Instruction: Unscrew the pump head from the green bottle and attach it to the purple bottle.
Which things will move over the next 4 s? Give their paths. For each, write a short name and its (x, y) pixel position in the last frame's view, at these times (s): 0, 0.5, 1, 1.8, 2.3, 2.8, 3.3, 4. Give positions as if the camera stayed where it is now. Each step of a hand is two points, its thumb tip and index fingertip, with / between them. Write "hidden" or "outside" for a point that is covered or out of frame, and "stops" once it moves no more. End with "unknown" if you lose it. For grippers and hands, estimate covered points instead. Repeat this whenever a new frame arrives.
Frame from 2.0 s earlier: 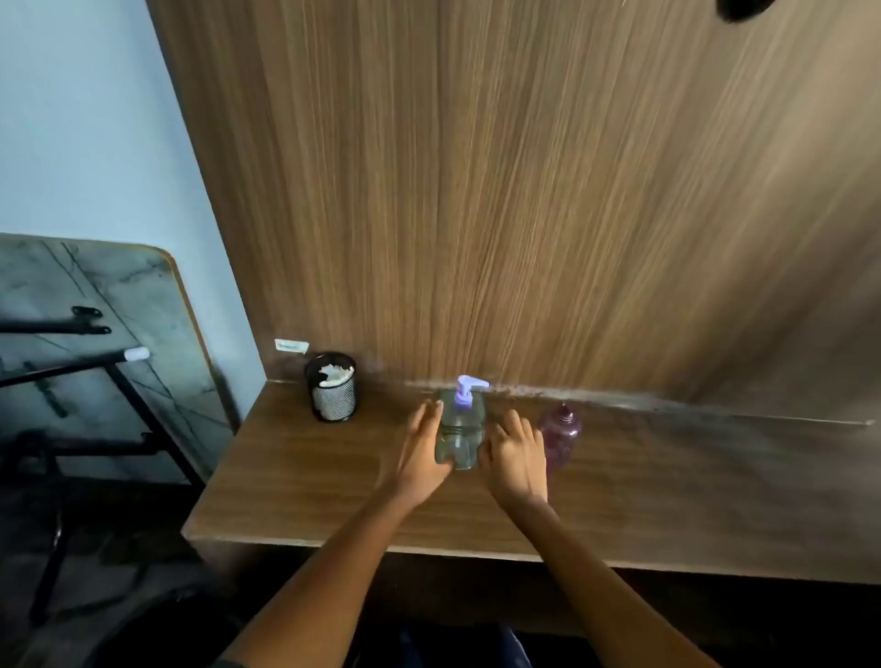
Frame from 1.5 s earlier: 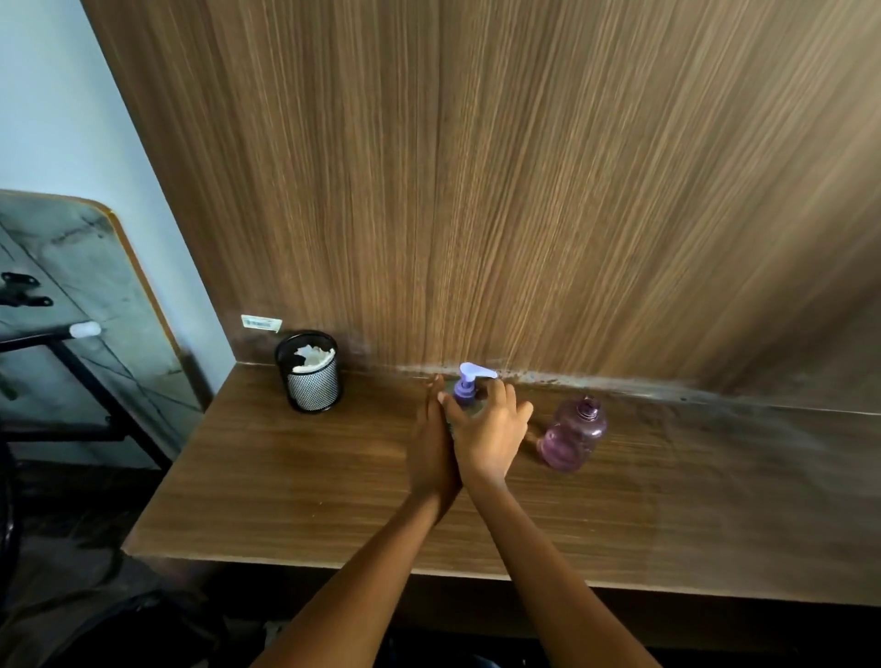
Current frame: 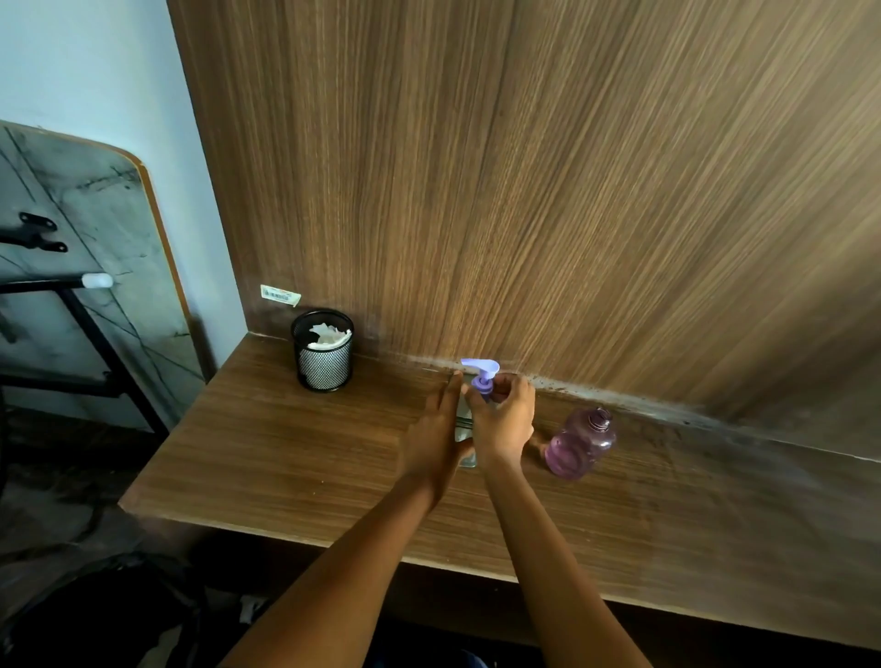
lavender pump head: (483, 380) (485, 381) (485, 380) (485, 379) (484, 377) (484, 381) (485, 382) (548, 325)
right hand: (461, 384)/(486, 380) (446, 389)/(484, 376) (450, 389)/(481, 373) (466, 387)/(482, 387) (465, 384)/(488, 383) (462, 391)/(488, 378) (473, 395)/(471, 382) (530, 342)/(534, 330)

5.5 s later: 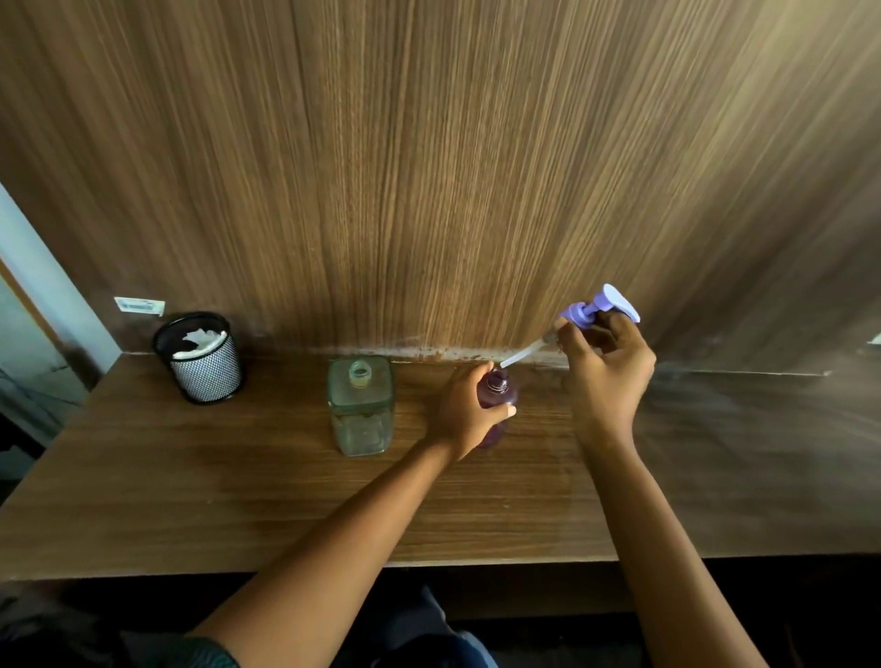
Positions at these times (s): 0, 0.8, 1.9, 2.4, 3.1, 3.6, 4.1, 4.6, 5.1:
lavender pump head: (584, 313) (509, 351) (504, 365) stops
left hand: (518, 414)/(490, 367) (513, 402)/(501, 375) (509, 400)/(498, 373) (511, 405)/(501, 373) (511, 401)/(499, 372) (515, 407)/(499, 376) (513, 403)/(497, 377) (508, 395)/(497, 373) (500, 389)/(497, 377)
right hand: (561, 318)/(567, 313) (503, 370)/(502, 358) (490, 382)/(502, 364) (496, 383)/(502, 361) (489, 378)/(500, 362) (494, 386)/(500, 360) (480, 385)/(501, 360) (481, 380)/(508, 365) (480, 376)/(496, 371)

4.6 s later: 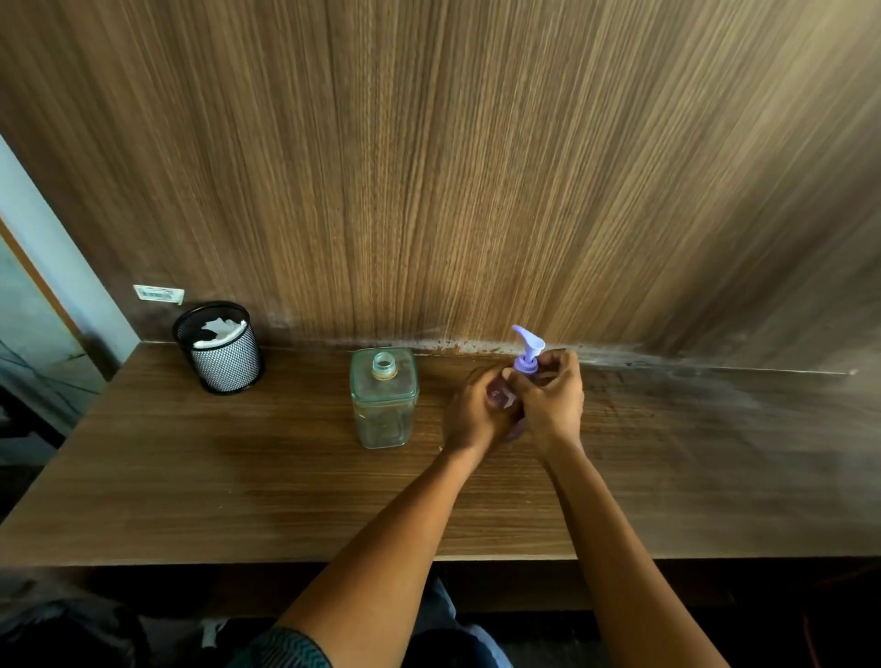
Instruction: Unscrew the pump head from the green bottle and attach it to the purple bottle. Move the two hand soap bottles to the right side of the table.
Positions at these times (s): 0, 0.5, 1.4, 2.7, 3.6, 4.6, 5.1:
lavender pump head: (527, 359) (529, 359) (526, 364) (525, 361) (527, 367) (551, 397) (551, 397)
square green bottle: (384, 398) (384, 398) (384, 398) (384, 398) (385, 398) (324, 413) (324, 413)
round purple bottle: (507, 399) (506, 401) (509, 400) (507, 398) (511, 406) (528, 437) (526, 438)
left hand: (536, 389)/(521, 367) (526, 383)/(521, 371) (531, 398)/(525, 373) (527, 390)/(519, 372) (404, 417)/(355, 347) (284, 494)/(217, 463) (350, 534)/(289, 464)
right hand: (505, 374)/(533, 359) (504, 369)/(520, 365) (513, 386)/(531, 344) (508, 373)/(523, 363) (493, 399)/(519, 375) (525, 429)/(577, 361) (513, 442)/(567, 366)

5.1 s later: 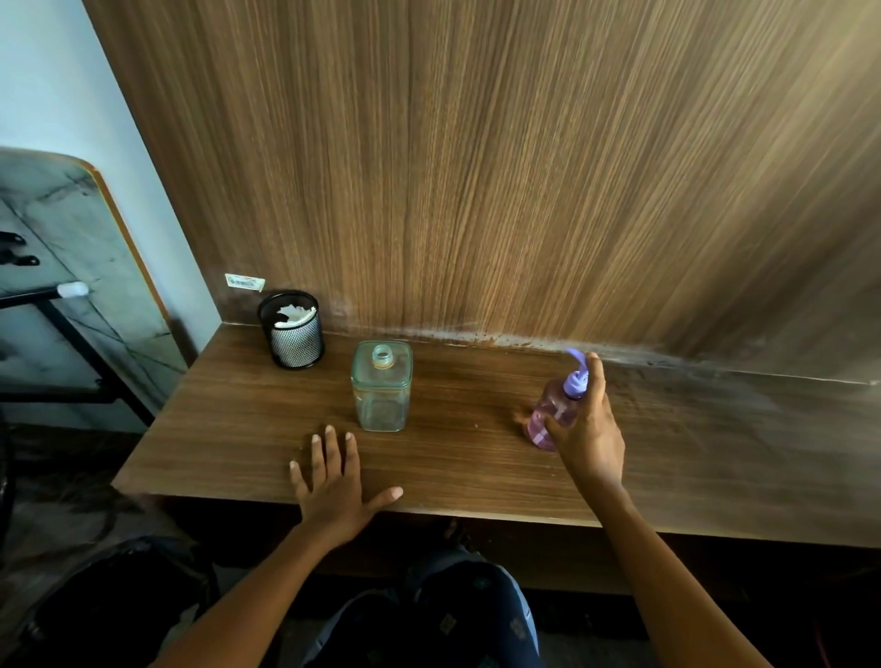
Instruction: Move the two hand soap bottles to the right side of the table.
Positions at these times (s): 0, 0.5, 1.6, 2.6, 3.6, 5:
left hand: (405, 482)/(348, 429) (405, 499)/(350, 433) (410, 511)/(354, 433) stops
right hand: (542, 418)/(592, 354) (540, 414)/(582, 361) (540, 420)/(585, 357) (541, 419)/(586, 353) (534, 420)/(583, 352) (539, 406)/(621, 357)

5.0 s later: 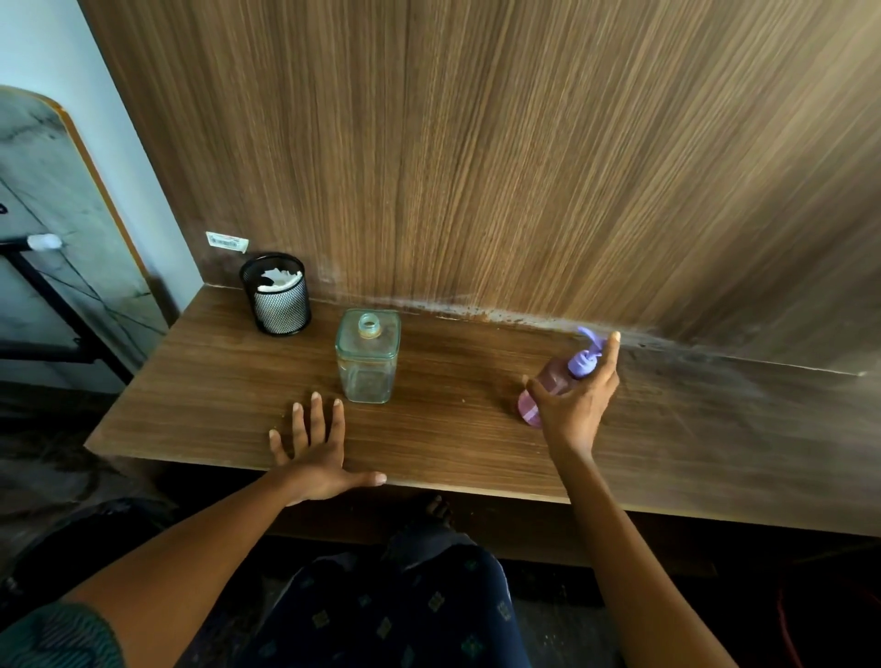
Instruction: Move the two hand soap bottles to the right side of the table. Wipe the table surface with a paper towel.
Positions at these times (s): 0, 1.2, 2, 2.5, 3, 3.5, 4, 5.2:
lavender pump head: (585, 359) (627, 295) stops
square green bottle: (368, 355) (368, 355) (369, 355) (608, 346) (610, 359) stops
round purple bottle: (551, 390) (599, 330) (592, 328) stops
white paper towel: (279, 281) (279, 281) (279, 281) (279, 281) (279, 281) (279, 281) (289, 281) (388, 332)
left hand: (391, 484)/(340, 404) (390, 481)/(341, 402) (387, 482)/(340, 403) (388, 483)/(340, 403) (388, 484)/(342, 401) (389, 481)/(342, 400) (270, 282)/(272, 279) (358, 304)/(356, 301)
right hand: (527, 384)/(615, 337) (592, 318)/(639, 291) (335, 349)/(399, 310) (599, 324)/(637, 318) (594, 348)/(634, 329) (547, 360)/(573, 330) (323, 316)/(314, 291) (388, 331)/(377, 316)

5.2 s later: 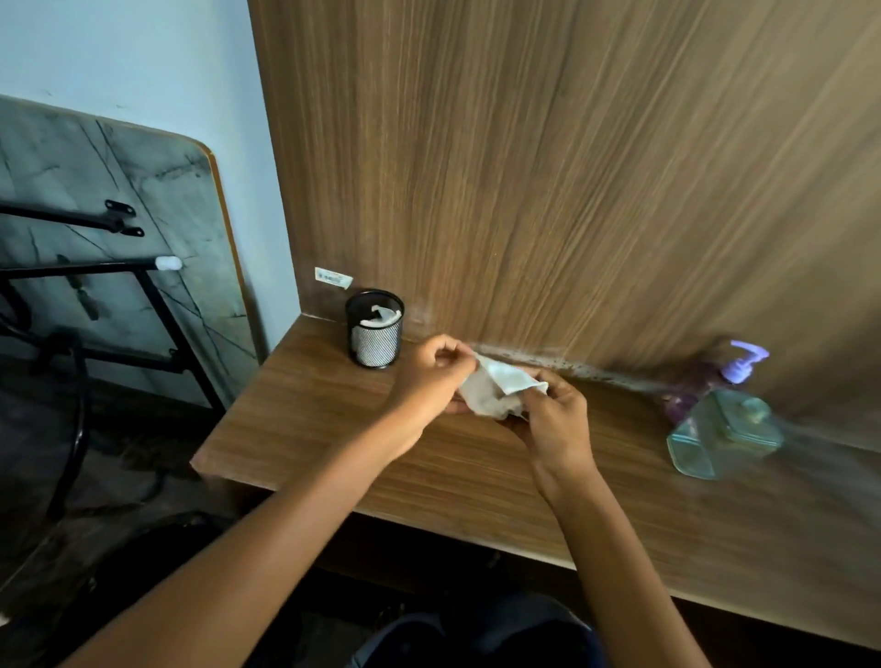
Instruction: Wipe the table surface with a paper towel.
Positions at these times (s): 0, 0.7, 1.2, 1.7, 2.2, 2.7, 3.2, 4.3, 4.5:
white paper towel: (498, 387) (595, 482) (588, 497) (624, 462) (485, 442) (594, 451) (448, 430) (464, 476) (545, 493)
left hand: (477, 359)/(478, 356) (578, 495)/(578, 423) (410, 451)/(402, 425) (411, 452)/(405, 427) (407, 451)/(404, 425) (409, 451)/(404, 425) (398, 448)/(395, 408) (383, 436)/(378, 399) (310, 413)/(303, 395)
right hand: (506, 389)/(502, 374) (645, 462)/(645, 470) (614, 488)/(597, 465) (567, 445)/(599, 419) (432, 452)/(447, 411) (543, 440)/(559, 407) (397, 446)/(394, 416) (423, 497)/(416, 472) (504, 497)/(495, 472)

